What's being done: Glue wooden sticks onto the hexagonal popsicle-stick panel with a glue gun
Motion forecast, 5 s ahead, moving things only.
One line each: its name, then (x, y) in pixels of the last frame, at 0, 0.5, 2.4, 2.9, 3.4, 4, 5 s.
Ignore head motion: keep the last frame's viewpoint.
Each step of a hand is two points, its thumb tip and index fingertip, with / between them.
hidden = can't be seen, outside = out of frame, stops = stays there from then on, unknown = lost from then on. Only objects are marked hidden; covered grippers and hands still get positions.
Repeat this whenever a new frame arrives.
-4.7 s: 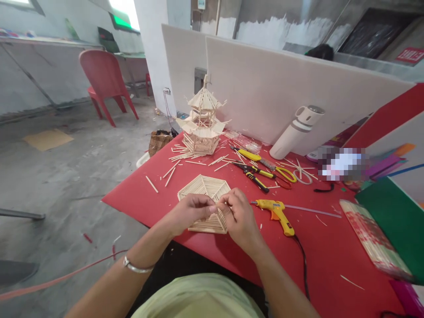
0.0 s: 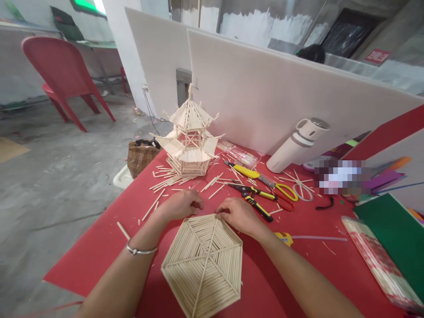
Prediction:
bunch of wooden sticks: hidden hidden hidden hidden hidden (249, 178) (212, 166)
clear and red plastic wrapper: hidden hidden hidden hidden (239, 159) (242, 180) (192, 177)
right hand: (217, 214)/(216, 215) (219, 209)/(219, 213) (269, 180)/(262, 176) (241, 158)/(243, 156) (243, 153)/(245, 151) (262, 172)/(263, 179) (197, 183)/(198, 185)

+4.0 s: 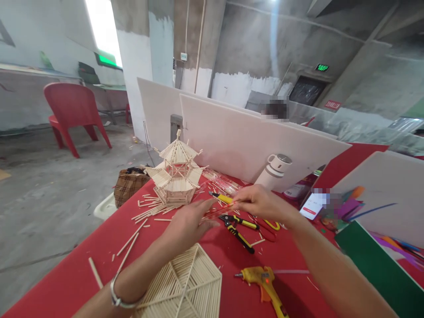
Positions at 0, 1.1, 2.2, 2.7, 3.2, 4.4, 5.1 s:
bunch of wooden sticks: (224, 208) (191, 198) (190, 211) (233, 185) (212, 225) (181, 211) (190, 235)
clear and red plastic wrapper: (217, 210) (174, 208) (177, 221) (156, 216) outside hidden hidden
right hand: (233, 203)/(236, 209) (177, 213)/(178, 215) (193, 190)/(186, 192) (270, 158)/(263, 167) (241, 178)/(234, 189) (186, 216)/(188, 219) (193, 227)/(192, 226)

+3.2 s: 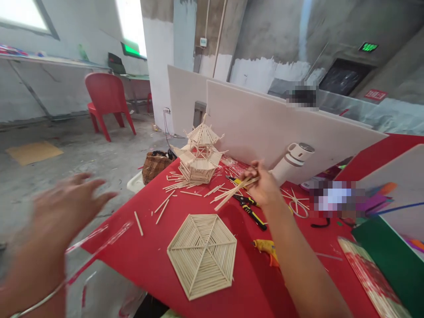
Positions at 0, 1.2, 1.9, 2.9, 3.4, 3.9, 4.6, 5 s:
bunch of wooden sticks: (233, 192) (204, 183) (209, 205) (208, 197) stops
left hand: (122, 194)/(115, 192) (213, 198)/(212, 202) (198, 205)/(197, 202) (193, 198)/(193, 202) (192, 193)/(195, 197) (204, 200)/(203, 204) (207, 203)/(204, 207) (208, 204)/(203, 209)
right hand: (262, 155)/(254, 165) (208, 187)/(209, 191) (212, 200)/(211, 199) (221, 199)/(220, 201) (223, 193)/(222, 198) (231, 191)/(230, 188) (235, 189)/(236, 182) (234, 189)/(235, 183)

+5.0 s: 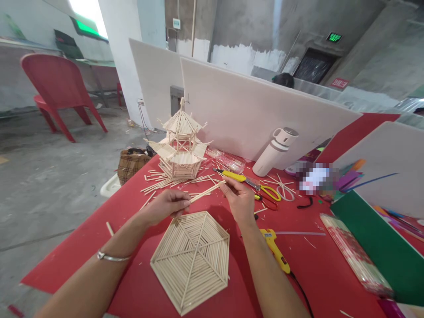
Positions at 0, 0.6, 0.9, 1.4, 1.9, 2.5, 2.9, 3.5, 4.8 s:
long wooden stick: (207, 192) (204, 190) (204, 191) (202, 198) (194, 201) (192, 195) (191, 208) (192, 211) (195, 212)
left hand: (193, 204)/(188, 210) (195, 203)/(187, 208) (193, 204)/(188, 207) (183, 206)/(181, 211) (177, 203)/(173, 210) (180, 191)/(178, 199) (186, 205)/(171, 215) (181, 217)/(181, 218) (180, 215)/(178, 219)
right hand: (221, 184)/(222, 177) (217, 186)/(219, 173) (217, 186)/(219, 174) (237, 189)/(235, 184) (208, 201)/(207, 190) (203, 198)/(204, 205) (202, 208)/(201, 211) (201, 210)/(201, 214) (209, 209)/(208, 213)

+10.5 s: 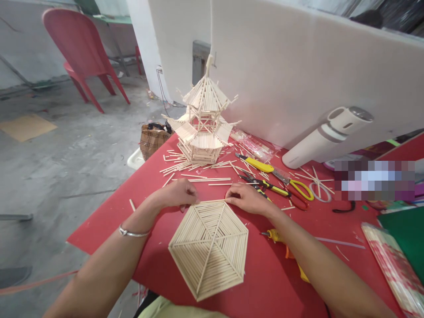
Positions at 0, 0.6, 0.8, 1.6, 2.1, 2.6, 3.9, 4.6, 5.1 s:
black and yellow pliers: (262, 185) (262, 185) (262, 185) (262, 185) (262, 185) (274, 187) (236, 193) (241, 196) (246, 200)
long wooden stick: (211, 201) (212, 200) (212, 200) (235, 197) (240, 176) (231, 167) (243, 163) (249, 166) (247, 158)
left hand: (197, 203)/(192, 208) (196, 203)/(192, 208) (198, 201)/(193, 206) (231, 196)/(227, 205) (226, 183)/(224, 189) (224, 177)/(219, 184) (226, 179)/(225, 188) (232, 183)/(227, 192) (231, 174)/(227, 186)
right hand: (226, 199)/(227, 202) (227, 199)/(227, 201) (226, 199)/(228, 202) (239, 195)/(241, 197) (263, 182)/(269, 172) (272, 194)/(278, 184) (244, 223)/(238, 186) (250, 225)/(240, 192) (255, 228)/(242, 196)

